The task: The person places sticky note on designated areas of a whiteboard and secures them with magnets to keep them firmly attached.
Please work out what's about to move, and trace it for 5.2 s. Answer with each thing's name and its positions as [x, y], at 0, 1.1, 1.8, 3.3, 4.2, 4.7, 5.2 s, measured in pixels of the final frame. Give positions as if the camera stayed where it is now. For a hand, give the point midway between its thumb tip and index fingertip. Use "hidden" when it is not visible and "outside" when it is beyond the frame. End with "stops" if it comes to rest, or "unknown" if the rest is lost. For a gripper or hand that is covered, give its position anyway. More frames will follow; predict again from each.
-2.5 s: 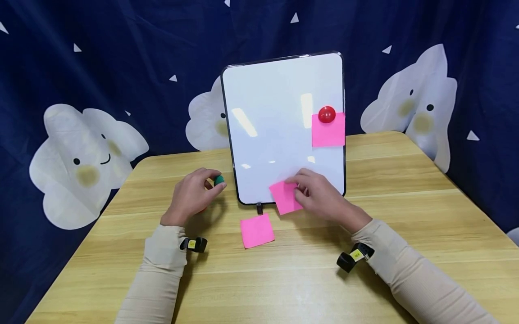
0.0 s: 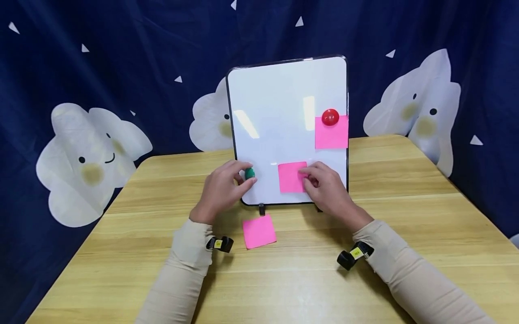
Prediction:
green round magnet: [250, 174] [271, 164] [281, 161] [289, 160] stops
left hand: [252, 175] [275, 165] [284, 161] stops

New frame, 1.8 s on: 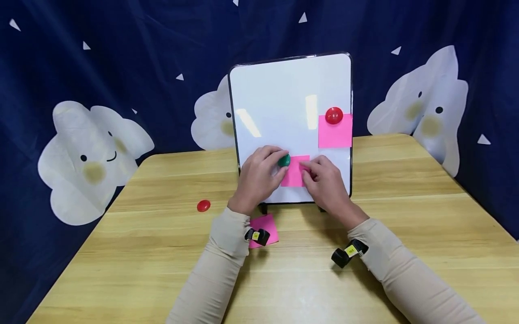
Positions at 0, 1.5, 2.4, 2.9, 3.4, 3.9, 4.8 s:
left hand: [287, 160] [293, 159] [291, 157] [291, 159] [290, 159] [290, 160] [286, 170]

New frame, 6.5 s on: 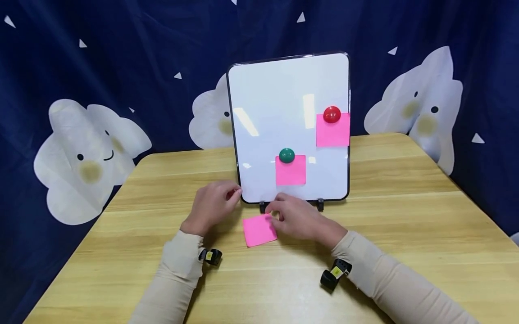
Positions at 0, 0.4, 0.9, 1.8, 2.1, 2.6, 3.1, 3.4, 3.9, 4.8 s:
pink sticky note: [260, 229] [260, 230] [262, 231] [264, 228] [263, 230] [266, 230] [269, 233] [268, 232] [272, 233] [272, 228]
left hand: [238, 193] [222, 191] [207, 190] [204, 198] [204, 200] [205, 203] [205, 204] [204, 204] stops
right hand: [266, 220] [266, 224] [267, 229] [269, 231] [270, 231] [272, 233] [272, 232] [272, 231] [276, 225] [275, 221]

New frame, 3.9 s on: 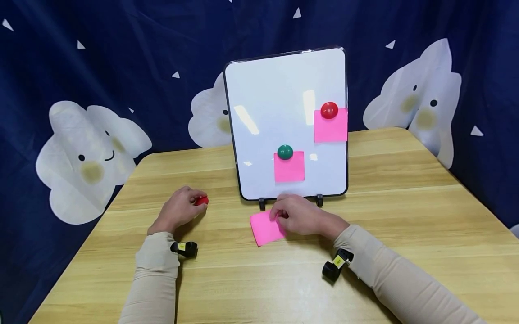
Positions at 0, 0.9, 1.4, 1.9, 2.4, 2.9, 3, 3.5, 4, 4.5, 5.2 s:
pink sticky note: [268, 228] [268, 223] [268, 221] [270, 222] [268, 218] [269, 219] [269, 219] [267, 212] [266, 206] [262, 193] [261, 173]
red round magnet: [202, 201] [200, 198] [200, 198] [201, 196] [203, 193] [206, 192] [206, 192] [208, 190] [210, 189] [213, 191] [218, 190]
left hand: [203, 202] [201, 199] [201, 197] [203, 195] [205, 193] [208, 193] [208, 193] [209, 192] [211, 190] [215, 192] [219, 191]
right hand: [275, 221] [274, 217] [271, 219] [271, 216] [270, 213] [269, 212] [269, 212] [270, 208] [269, 202] [267, 190] [266, 170]

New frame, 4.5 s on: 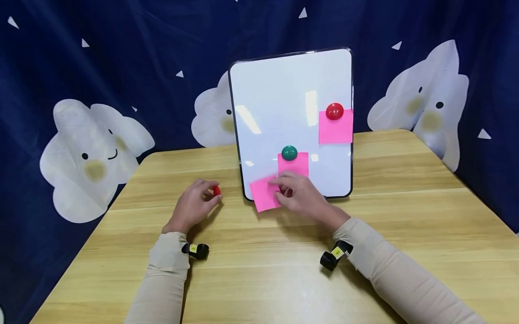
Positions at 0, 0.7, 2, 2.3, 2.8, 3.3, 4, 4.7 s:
pink sticky note: [266, 193] [265, 174] [261, 150] [260, 146] [260, 139] [259, 140] [256, 137] [254, 136]
red round magnet: [217, 191] [221, 190] [223, 189] [223, 189] [223, 185] [216, 178] [225, 156] [234, 142]
left hand: [218, 192] [222, 191] [224, 189] [225, 189] [225, 186] [218, 179] [226, 157] [238, 141]
right hand: [271, 191] [270, 171] [266, 148] [264, 145] [265, 140] [264, 141] [261, 139] [261, 138]

